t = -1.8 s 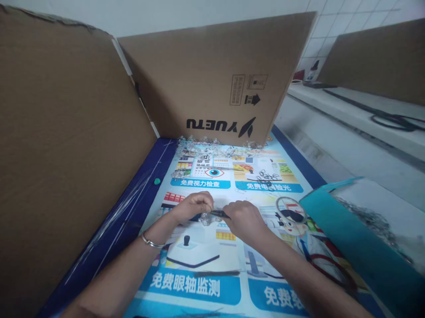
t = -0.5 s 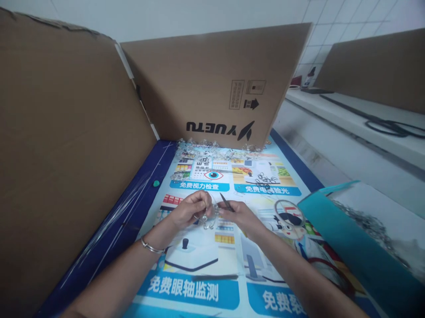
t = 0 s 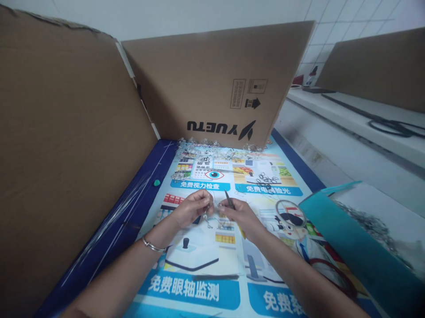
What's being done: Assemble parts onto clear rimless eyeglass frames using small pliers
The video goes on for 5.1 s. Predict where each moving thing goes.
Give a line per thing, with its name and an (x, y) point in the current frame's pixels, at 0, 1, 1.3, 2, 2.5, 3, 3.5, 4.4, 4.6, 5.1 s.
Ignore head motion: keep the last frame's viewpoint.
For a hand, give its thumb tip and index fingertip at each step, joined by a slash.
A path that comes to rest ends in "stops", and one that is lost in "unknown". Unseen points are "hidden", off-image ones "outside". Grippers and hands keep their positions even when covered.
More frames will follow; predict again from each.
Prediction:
small dark pliers: (231, 204) (232, 203) (232, 204) (231, 204) (228, 206) (232, 202) (230, 206) (224, 210) stops
right hand: (221, 208)/(222, 207) (224, 207)/(224, 204) (222, 207)/(223, 206) (222, 208)/(222, 207) (219, 211)/(220, 211) (224, 203)/(220, 201) (223, 207)/(221, 203) (227, 213)/(227, 211) (223, 215)/(228, 213) (222, 218)/(226, 216)

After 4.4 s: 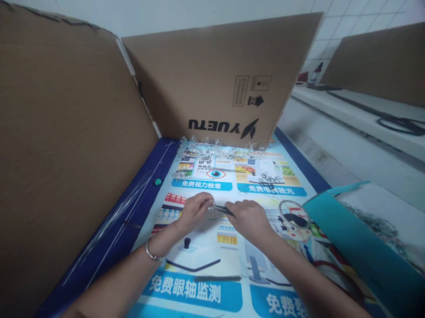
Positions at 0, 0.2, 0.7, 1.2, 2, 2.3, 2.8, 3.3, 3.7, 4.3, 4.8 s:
small dark pliers: (226, 210) (226, 211) (225, 213) (225, 215) (225, 216) (225, 216) (225, 216) (226, 219) (232, 212) (235, 208) (236, 206)
clear rimless eyeglass frame: (212, 213) (212, 213) (212, 213) (211, 214) (211, 217) (212, 217) (213, 217) (215, 222) (217, 220) (223, 212) (222, 212)
left hand: (211, 201)/(214, 205) (211, 201)/(214, 205) (211, 201)/(213, 206) (210, 200)/(212, 207) (211, 202)/(211, 209) (211, 202)/(212, 209) (211, 202)/(212, 209) (212, 203)/(213, 208) (209, 197)/(215, 195) (214, 203)/(219, 194) (217, 208)/(220, 196)
right hand: (229, 214)/(229, 211) (225, 215)/(230, 213) (224, 219)/(228, 216) (223, 220)/(226, 220) (227, 219)/(226, 222) (227, 220)/(225, 222) (226, 219)/(226, 222) (224, 226)/(226, 231) (227, 221)/(225, 223) (230, 214)/(232, 218) (233, 210)/(227, 210)

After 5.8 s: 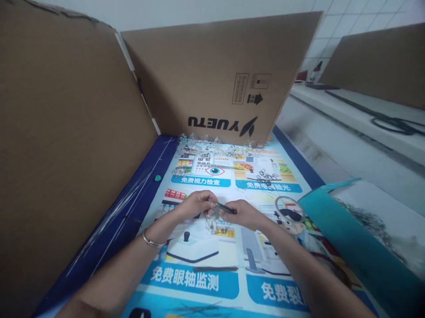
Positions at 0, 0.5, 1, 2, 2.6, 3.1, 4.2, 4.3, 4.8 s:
small dark pliers: (228, 209) (232, 202) (231, 204) (237, 192) (230, 194) (225, 204) (223, 204) (223, 204) (226, 199)
clear rimless eyeglass frame: (216, 219) (217, 212) (214, 208) (213, 202) (211, 202) (205, 200) (205, 200) (205, 200) (206, 204)
left hand: (217, 205)/(215, 204) (207, 213)/(211, 210) (209, 199)/(206, 204) (206, 186)/(202, 194) (204, 185)/(204, 195) (199, 181)/(194, 190) (201, 184)/(194, 192) (202, 185)/(196, 192) (206, 187)/(199, 195)
right hand: (224, 217)/(228, 220) (226, 208)/(227, 210) (225, 212)/(227, 214) (231, 193)/(223, 194) (226, 197)/(223, 201) (221, 207)/(229, 205) (220, 207)/(229, 211) (220, 207)/(230, 214) (223, 201)/(230, 205)

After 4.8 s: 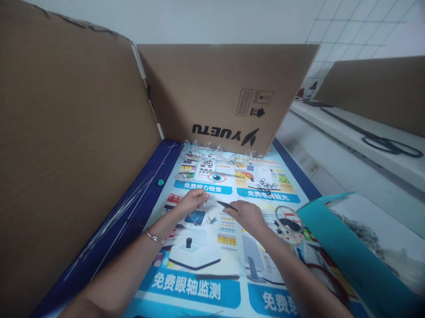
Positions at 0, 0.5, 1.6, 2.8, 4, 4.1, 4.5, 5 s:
small dark pliers: (228, 206) (229, 205) (228, 203) (228, 204) (227, 206) (226, 207) (230, 203) (221, 213)
clear rimless eyeglass frame: (210, 210) (207, 221) (212, 217) (212, 216) (212, 218) (211, 218) (213, 215) (211, 219)
left hand: (210, 194)/(203, 201) (216, 203)/(211, 209) (211, 193)/(210, 203) (213, 197)/(213, 205) (214, 201)/(212, 207) (214, 201)/(211, 208) (212, 196)/(210, 205) (214, 198)/(214, 206)
right hand: (226, 209)/(232, 213) (225, 206)/(233, 215) (226, 207)/(230, 205) (226, 209)/(231, 207) (224, 209)/(229, 209) (224, 210)/(229, 210) (228, 207)/(228, 203) (220, 216)/(227, 215)

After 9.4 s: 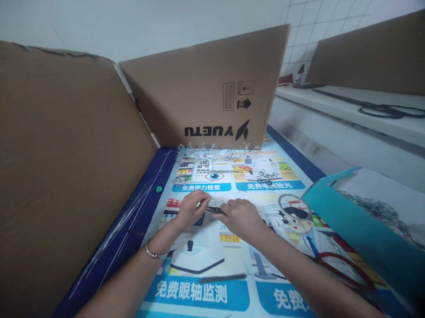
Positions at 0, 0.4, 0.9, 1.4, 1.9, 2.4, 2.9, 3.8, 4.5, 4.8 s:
right hand: (217, 215)/(224, 213) (217, 216)/(224, 216) (217, 216)/(227, 225) (216, 216)/(223, 219) (216, 215)/(224, 217) (217, 216)/(225, 220) (218, 217)/(225, 218) (218, 217)/(227, 219) stops

